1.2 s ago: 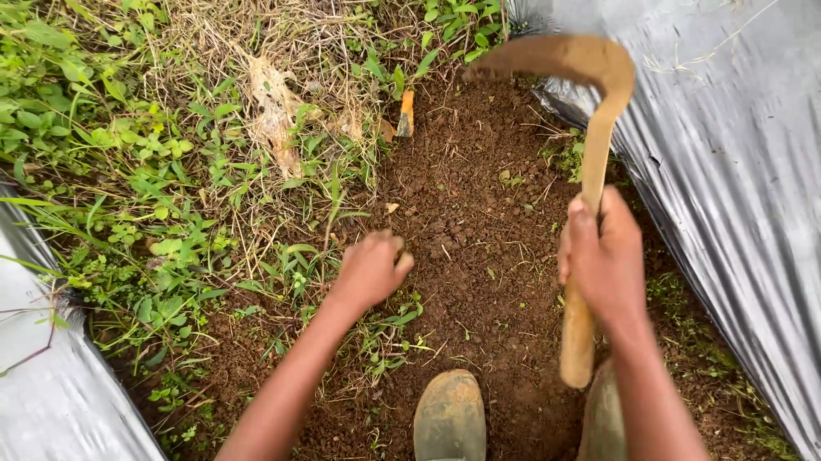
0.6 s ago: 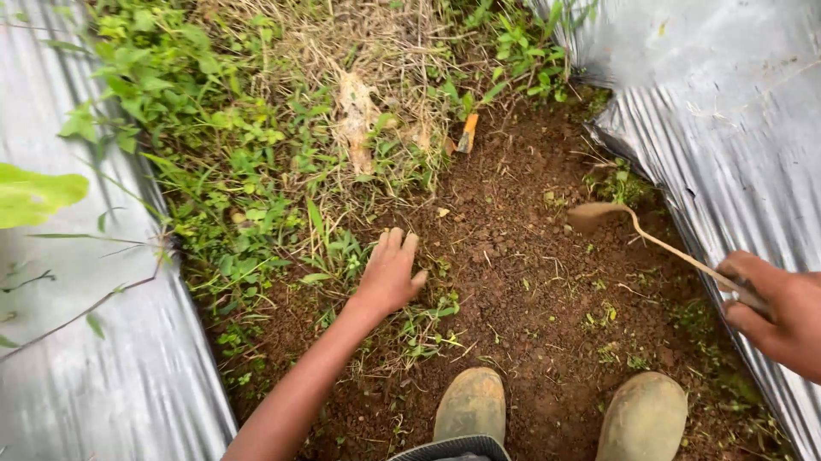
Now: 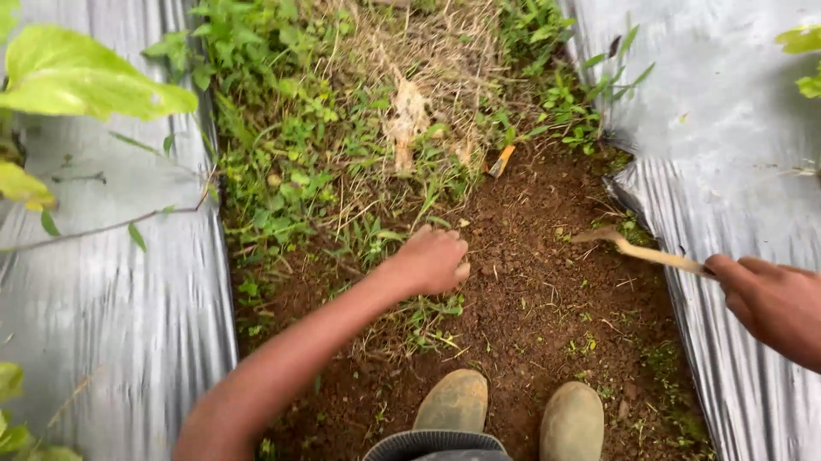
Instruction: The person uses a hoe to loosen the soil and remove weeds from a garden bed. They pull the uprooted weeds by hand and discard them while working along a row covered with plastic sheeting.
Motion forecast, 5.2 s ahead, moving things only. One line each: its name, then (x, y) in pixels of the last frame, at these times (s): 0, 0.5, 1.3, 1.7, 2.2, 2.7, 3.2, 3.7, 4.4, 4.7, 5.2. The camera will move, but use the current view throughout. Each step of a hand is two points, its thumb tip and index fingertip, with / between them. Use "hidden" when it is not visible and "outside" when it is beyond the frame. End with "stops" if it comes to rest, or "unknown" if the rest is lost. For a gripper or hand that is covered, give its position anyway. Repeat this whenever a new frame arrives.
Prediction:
curved sickle with wooden handle: (654, 256) (686, 215) (746, 137) (735, 143) (729, 145) (714, 131) (707, 140) (702, 141) (700, 143) (707, 141) (709, 140)
left hand: (466, 269)/(452, 270) (448, 191)/(447, 195) (515, 186)/(534, 141) (503, 167)/(484, 119) (522, 168)/(523, 135) (505, 151)/(506, 149) (507, 155)/(497, 173) (487, 176)/(470, 184) (521, 180)/(509, 153) (529, 157)/(510, 130) (487, 147)/(476, 150)

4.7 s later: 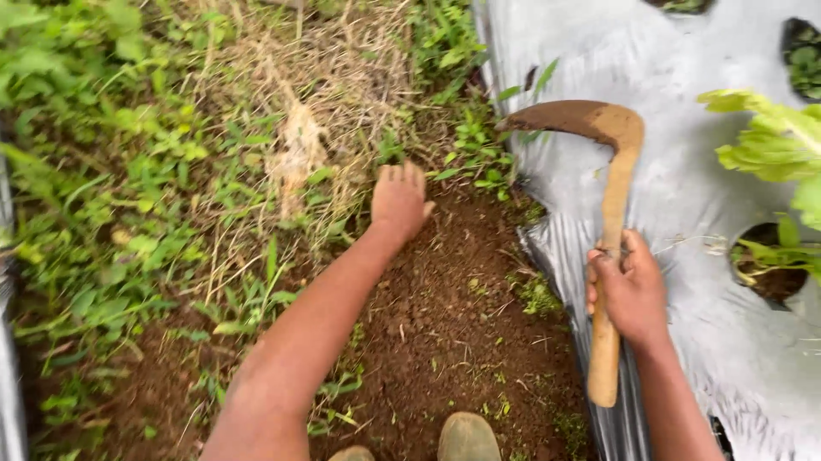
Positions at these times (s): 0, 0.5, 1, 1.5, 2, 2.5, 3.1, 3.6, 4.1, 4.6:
curved sickle with wooden handle: (614, 211) (618, 209) (550, 232) (516, 204) (504, 213) (488, 227) (488, 261) (523, 224) (541, 275) (636, 250)
small orange and silver wrapper: hidden hidden hidden hidden hidden hidden (404, 214) (406, 225) (392, 262) (402, 242)
left hand: (437, 204)/(418, 170) (396, 185)/(386, 186) (401, 191)/(388, 195) (397, 192)/(389, 196) (398, 195)/(389, 201) (398, 200)/(391, 205) (399, 209)/(391, 213) (401, 212)/(390, 216) (407, 242)/(388, 250) (422, 209)/(400, 199)
right hand: (596, 254)/(600, 254) (597, 253)/(599, 246) (544, 269)/(543, 263) (491, 245)/(492, 232) (487, 256)/(485, 245) (477, 262)/(478, 258) (481, 296)/(478, 290) (494, 270)/(491, 264) (535, 317)/(534, 316) (612, 295)/(614, 297)

